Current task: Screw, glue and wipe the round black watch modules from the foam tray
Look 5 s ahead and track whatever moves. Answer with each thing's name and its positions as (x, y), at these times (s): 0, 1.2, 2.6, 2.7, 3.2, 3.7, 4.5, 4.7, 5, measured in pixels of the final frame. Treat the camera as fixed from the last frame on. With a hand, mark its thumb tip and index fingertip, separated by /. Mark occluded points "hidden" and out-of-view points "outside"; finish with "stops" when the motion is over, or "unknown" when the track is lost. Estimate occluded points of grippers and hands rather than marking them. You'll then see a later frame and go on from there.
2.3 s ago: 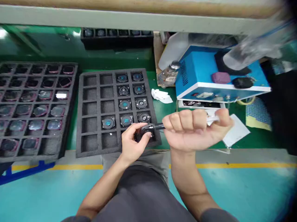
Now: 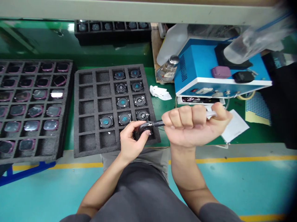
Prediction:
black glue syringe with white plunger: (183, 119) (184, 119) (187, 119) (187, 119) (190, 119) (187, 119) (184, 120) (185, 120) (187, 120)
left hand: (147, 131)/(146, 124) (148, 131)/(146, 124) (149, 129)/(141, 126) (149, 129)/(140, 126) (147, 128)/(139, 122) (149, 129)/(144, 124) (149, 130)/(143, 125) stops
right hand: (226, 102)/(198, 126) (224, 102)/(200, 127) (233, 104)/(205, 127) (234, 104)/(204, 127) (255, 105)/(208, 127) (255, 107)/(203, 129) (229, 105)/(201, 128) (231, 106)/(202, 129) (233, 106)/(203, 129)

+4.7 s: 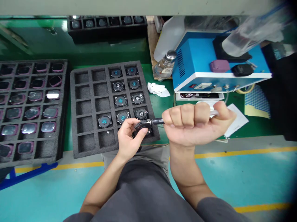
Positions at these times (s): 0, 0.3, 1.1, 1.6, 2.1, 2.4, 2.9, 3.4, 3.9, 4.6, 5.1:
black glue syringe with white plunger: (183, 117) (185, 117) (186, 118) (187, 117) (188, 121) (184, 121) (182, 121) (183, 120) (185, 120) (188, 121) (198, 121)
left hand: (147, 128)/(140, 124) (148, 128)/(140, 124) (146, 128)/(137, 124) (146, 127)/(137, 123) (147, 128)/(143, 122) (147, 128)/(142, 123) (148, 128)/(141, 124) (148, 128)/(140, 124) (147, 127)/(138, 124) (146, 127)/(136, 124) (144, 126)/(136, 115)
right hand: (229, 102)/(200, 126) (231, 101)/(201, 125) (237, 101)/(205, 126) (247, 102)/(207, 125) (261, 108)/(206, 130) (241, 108)/(202, 130) (231, 107)/(197, 131) (234, 107)/(200, 130) (237, 106)/(204, 130) (243, 108)/(208, 130) (294, 117)/(214, 131)

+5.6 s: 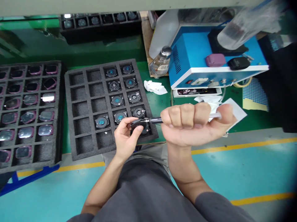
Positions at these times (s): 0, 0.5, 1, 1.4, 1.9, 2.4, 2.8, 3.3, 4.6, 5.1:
black glue syringe with white plunger: (184, 118) (180, 117) (182, 117) (184, 118) (185, 118) (181, 116) (180, 116) (201, 117) (195, 118) (181, 118)
right hand: (241, 102)/(199, 127) (230, 101)/(196, 125) (233, 100)/(199, 125) (240, 102)/(200, 127) (242, 104)/(202, 128) (256, 100)/(195, 125) (252, 99)/(194, 124) (280, 100)/(221, 124) outside/(214, 128) (245, 103)/(197, 130)

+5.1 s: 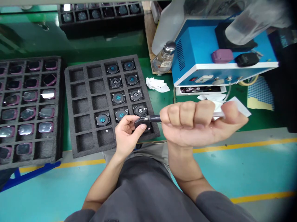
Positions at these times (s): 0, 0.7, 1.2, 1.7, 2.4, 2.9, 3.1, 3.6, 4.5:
round black watch module: (142, 123) (141, 123) (141, 123) (140, 122) (139, 121) (136, 119) (133, 118) (132, 114) (139, 112)
black glue syringe with white plunger: (185, 116) (186, 116) (189, 116) (191, 117) (198, 115) (172, 95) (165, 90) (163, 98) (163, 98)
metal nozzle on clear hose: (162, 123) (162, 123) (162, 123) (162, 123) (162, 123) (162, 123) (162, 123) (156, 120) (148, 110)
left hand: (146, 125)/(140, 121) (147, 125)/(139, 121) (146, 125)/(139, 121) (145, 124)/(137, 120) (142, 123)/(135, 119) (138, 120)/(129, 118) (135, 118)/(125, 116) (128, 119)/(126, 113) (143, 122)/(135, 108)
right hand: (259, 100)/(203, 128) (247, 97)/(207, 126) (253, 97)/(209, 126) (254, 99)/(210, 125) (286, 101)/(221, 126) unknown

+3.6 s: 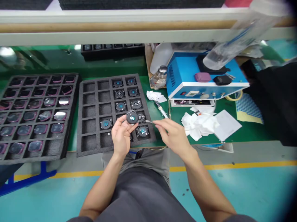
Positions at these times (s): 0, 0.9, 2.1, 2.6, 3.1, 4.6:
round black watch module: (133, 118) (139, 117) stops
metal nozzle on clear hose: (151, 122) (144, 112) (145, 112) (146, 112) (147, 113) (152, 110)
left hand: (129, 122)/(127, 117) (141, 126)/(135, 114) (143, 127)/(137, 114) (143, 127)/(138, 114) (143, 127)/(138, 114) (142, 125)/(136, 113)
right hand: (157, 126)/(152, 124) (150, 118)/(148, 117) (152, 118)/(150, 118) stops

